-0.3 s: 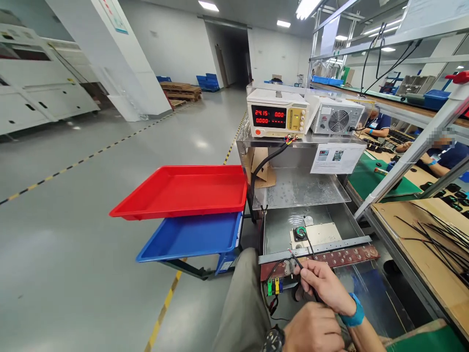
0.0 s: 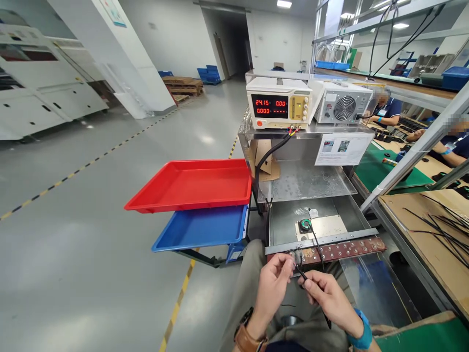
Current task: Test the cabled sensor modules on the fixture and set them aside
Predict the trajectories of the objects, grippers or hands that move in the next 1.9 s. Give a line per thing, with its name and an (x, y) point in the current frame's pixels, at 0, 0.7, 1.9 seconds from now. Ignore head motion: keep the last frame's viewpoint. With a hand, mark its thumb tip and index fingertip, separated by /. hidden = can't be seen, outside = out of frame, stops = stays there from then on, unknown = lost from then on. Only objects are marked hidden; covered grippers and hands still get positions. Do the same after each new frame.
black cabled sensor module: (322, 268) (322, 281) (333, 275)
left hand: (291, 258)/(293, 263) (280, 275)/(282, 276) (274, 282)/(280, 275)
right hand: (304, 281)/(298, 290) (295, 285)/(293, 287) (289, 282)/(284, 283)

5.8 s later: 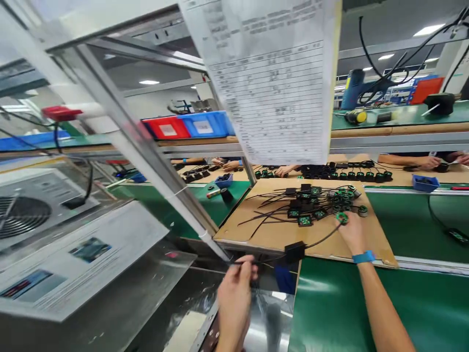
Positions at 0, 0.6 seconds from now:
black cabled sensor module: (295, 252) (314, 228)
left hand: (250, 261)/(248, 261) (285, 233)/(283, 231)
right hand: (337, 219)/(338, 215) (353, 213)/(359, 207)

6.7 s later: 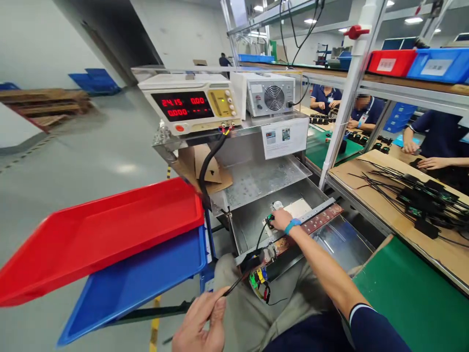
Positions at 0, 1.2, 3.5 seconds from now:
black cabled sensor module: (251, 264) (278, 272) (288, 270)
left hand: (227, 298)/(234, 289) (245, 281)/(249, 290) (258, 276)/(255, 277)
right hand: (267, 215)/(272, 215) (261, 299)/(261, 300) unknown

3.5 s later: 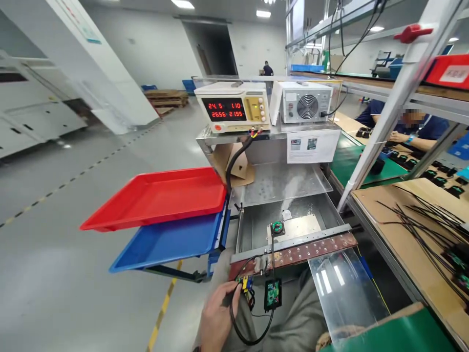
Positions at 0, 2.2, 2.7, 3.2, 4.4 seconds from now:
black cabled sensor module: (273, 293) (275, 212) (451, 291) (447, 280) (465, 271)
pile of black cabled modules: (449, 244) (449, 244) (449, 244) (449, 244) outside

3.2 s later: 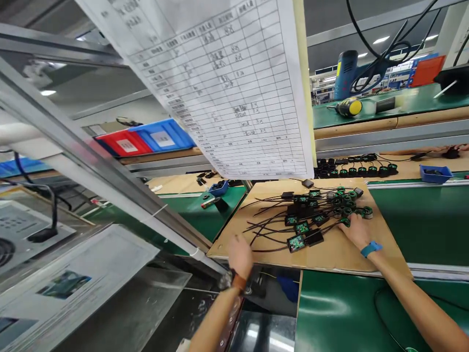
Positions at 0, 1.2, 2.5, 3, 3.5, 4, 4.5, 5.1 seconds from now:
black cabled sensor module: (296, 243) (303, 220) hidden hidden hidden hidden hidden hidden
black cabled sensor module: hidden (406, 292) hidden outside outside outside outside outside
pile of black cabled modules: (315, 208) (315, 200) (225, 245) stops
left hand: (250, 246)/(248, 237) (304, 222)/(288, 213) outside/(349, 338) unknown
right hand: (341, 224)/(349, 220) (367, 205)/(366, 203) unknown

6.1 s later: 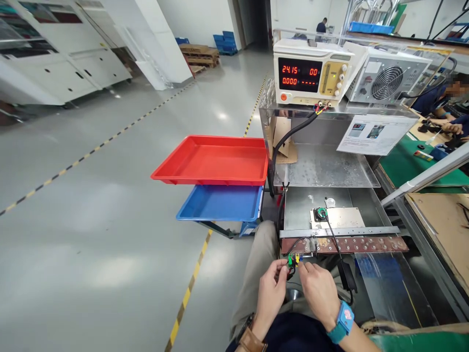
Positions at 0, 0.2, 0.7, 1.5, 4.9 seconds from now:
black cabled sensor module: (347, 276) (346, 274) (344, 275) (339, 275) outside
left hand: (288, 265)/(288, 264) (289, 266)/(294, 259) (287, 263)/(293, 260) (285, 263)/(290, 262) outside
right hand: (307, 274)/(299, 271) (305, 269)/(298, 268) (301, 260)/(297, 262) (297, 260)/(293, 263) outside

